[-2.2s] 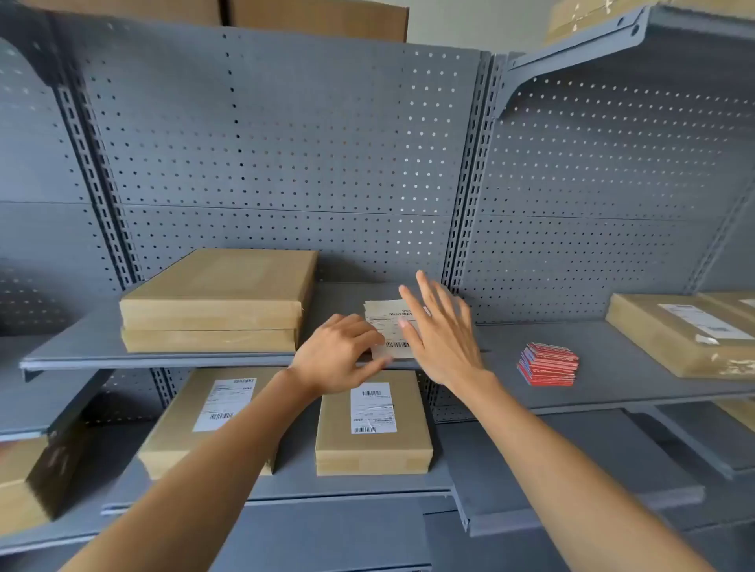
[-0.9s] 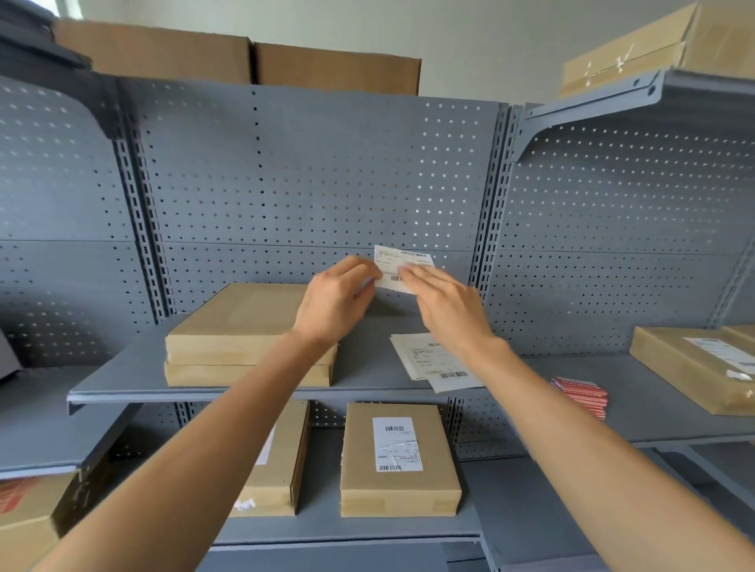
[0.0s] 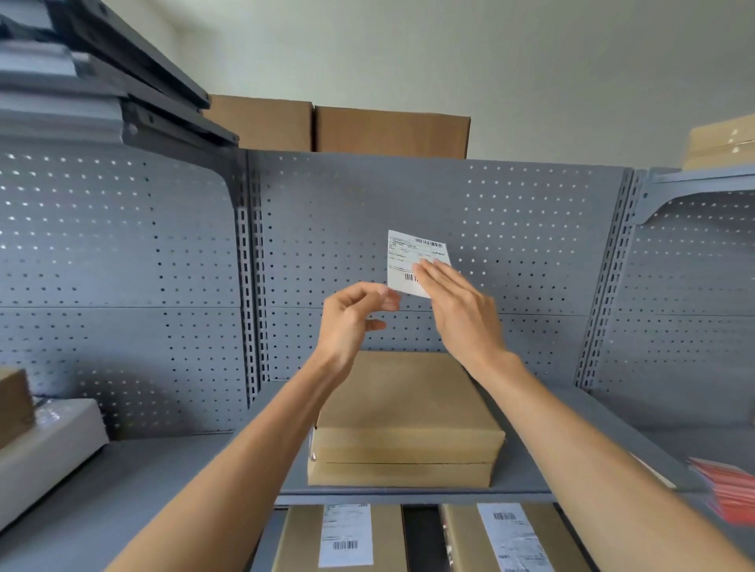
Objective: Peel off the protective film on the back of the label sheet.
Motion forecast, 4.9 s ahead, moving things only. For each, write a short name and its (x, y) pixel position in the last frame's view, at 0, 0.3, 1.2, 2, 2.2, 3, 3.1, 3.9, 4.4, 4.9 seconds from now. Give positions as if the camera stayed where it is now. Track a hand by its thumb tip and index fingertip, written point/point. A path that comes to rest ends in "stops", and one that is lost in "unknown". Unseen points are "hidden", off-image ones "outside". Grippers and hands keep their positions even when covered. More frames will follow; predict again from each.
white printed shipping label: (416, 264) (414, 264) (388, 267) (402, 287) (412, 275) (434, 272) (435, 271) (457, 257) (420, 273) (415, 277)
translucent protective backing film: hidden hidden hidden (370, 275) (377, 268) (379, 279) (373, 278) (318, 291) (327, 352) (319, 361)
left hand: (382, 293)/(394, 298) (385, 291)/(393, 296) (385, 287)/(391, 292) (370, 298)/(375, 305) (366, 296)/(369, 303) (326, 290)/(331, 295) (317, 286)/(323, 290) (277, 275)/(283, 283) (309, 333)/(300, 341) (319, 308)/(323, 318)
right hand: (447, 310)/(421, 270) (443, 305)/(420, 269) (390, 288)/(384, 287) (426, 272)/(415, 283) (444, 260)/(433, 270) (484, 259)/(470, 263) (487, 260)/(473, 265) (514, 269)/(505, 277) (476, 271)/(462, 274) (472, 268)/(459, 272)

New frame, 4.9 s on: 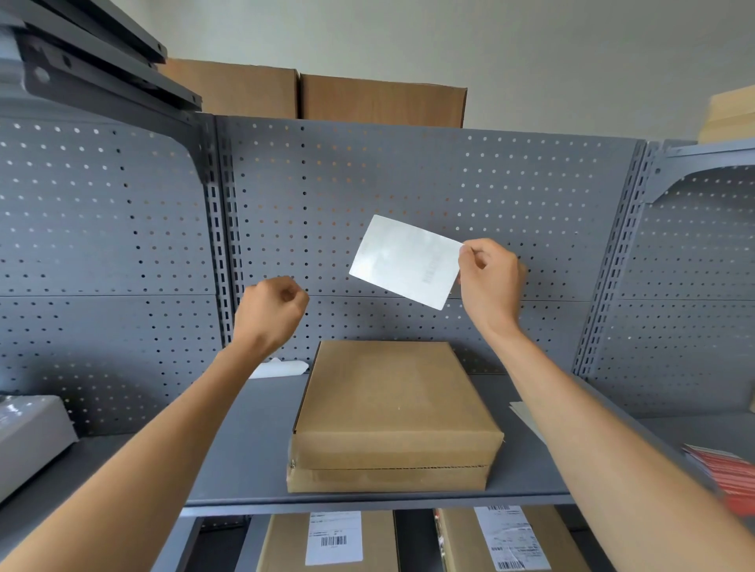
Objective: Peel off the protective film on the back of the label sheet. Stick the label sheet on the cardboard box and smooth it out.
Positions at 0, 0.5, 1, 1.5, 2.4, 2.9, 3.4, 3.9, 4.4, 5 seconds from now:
white printed shipping label: (406, 262) (390, 261) (384, 253) (398, 258) (391, 331) (384, 368) (383, 377) (383, 381) stops
left hand: (299, 296)/(305, 307) (370, 222)/(379, 252) (366, 255)/(371, 266) (367, 261)/(367, 275) (350, 318)/(340, 338) (346, 353)/(333, 369) (349, 365)/(336, 381) (354, 368)/(340, 382) (380, 327)/(357, 338) (357, 347)/(353, 343)
right hand: (469, 251)/(455, 255) (433, 245)/(428, 255) (394, 300)/(390, 281) (421, 239)/(415, 269) (423, 327)/(443, 337) (415, 362)/(435, 371) (419, 376)/(435, 368) (411, 375)/(431, 374) (384, 330)/(416, 353) (399, 346)/(419, 344)

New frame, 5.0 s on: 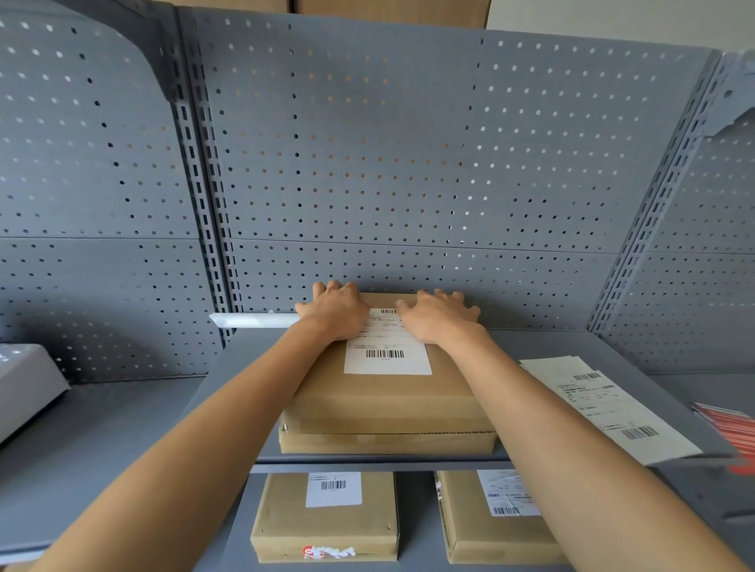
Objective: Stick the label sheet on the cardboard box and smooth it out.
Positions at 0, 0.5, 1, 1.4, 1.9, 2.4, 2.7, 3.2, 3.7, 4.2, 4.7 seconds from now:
left hand: (357, 299)/(353, 294) (340, 302)/(358, 294) (378, 317)/(348, 297) (348, 316)/(340, 330) (377, 328)/(349, 325) (342, 324)/(332, 344) (363, 324)/(327, 356) (332, 341)/(328, 356) (359, 330)/(327, 365) (356, 346)/(336, 339) (328, 336)/(314, 361)
right hand: (404, 299)/(425, 297) (432, 305)/(426, 292) (402, 313)/(429, 307) (430, 313)/(433, 299) (394, 323)/(429, 330) (428, 327)/(430, 311) (406, 328)/(434, 341) (428, 347)/(431, 343) (403, 338)/(423, 350) (406, 352)/(420, 336) (426, 352)/(420, 332)

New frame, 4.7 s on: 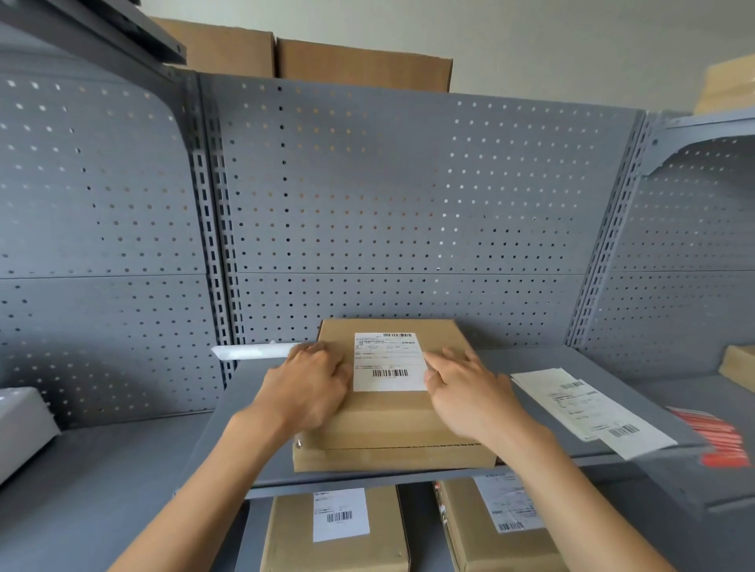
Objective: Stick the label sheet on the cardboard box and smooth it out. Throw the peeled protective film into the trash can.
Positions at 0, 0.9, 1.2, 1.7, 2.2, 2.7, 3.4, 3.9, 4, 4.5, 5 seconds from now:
white printed shipping label: (388, 360) (391, 359) (389, 359) (384, 360) (366, 374) (366, 374) (366, 374) (366, 374) (366, 374) (366, 374) hidden
translucent protective backing film: (256, 351) (256, 351) (256, 351) (256, 351) (256, 351) (256, 351) (247, 350) (215, 327) (197, 329) outside hidden
left hand: (341, 358)/(329, 383) (372, 344)/(361, 350) (370, 339)/(350, 350) (359, 346)/(346, 365) (275, 314)/(272, 303) (221, 326)/(228, 319) (230, 354)/(239, 351) (200, 326)/(203, 320) (182, 329)/(183, 323) outside unknown
right hand: (432, 366)/(424, 351) (407, 340)/(410, 325) (410, 337)/(423, 328) (411, 344)/(409, 332) (325, 318)/(321, 300) (281, 320)/(274, 311) (277, 356)/(282, 349) (255, 318)/(253, 323) (243, 315)/(239, 323) outside outside

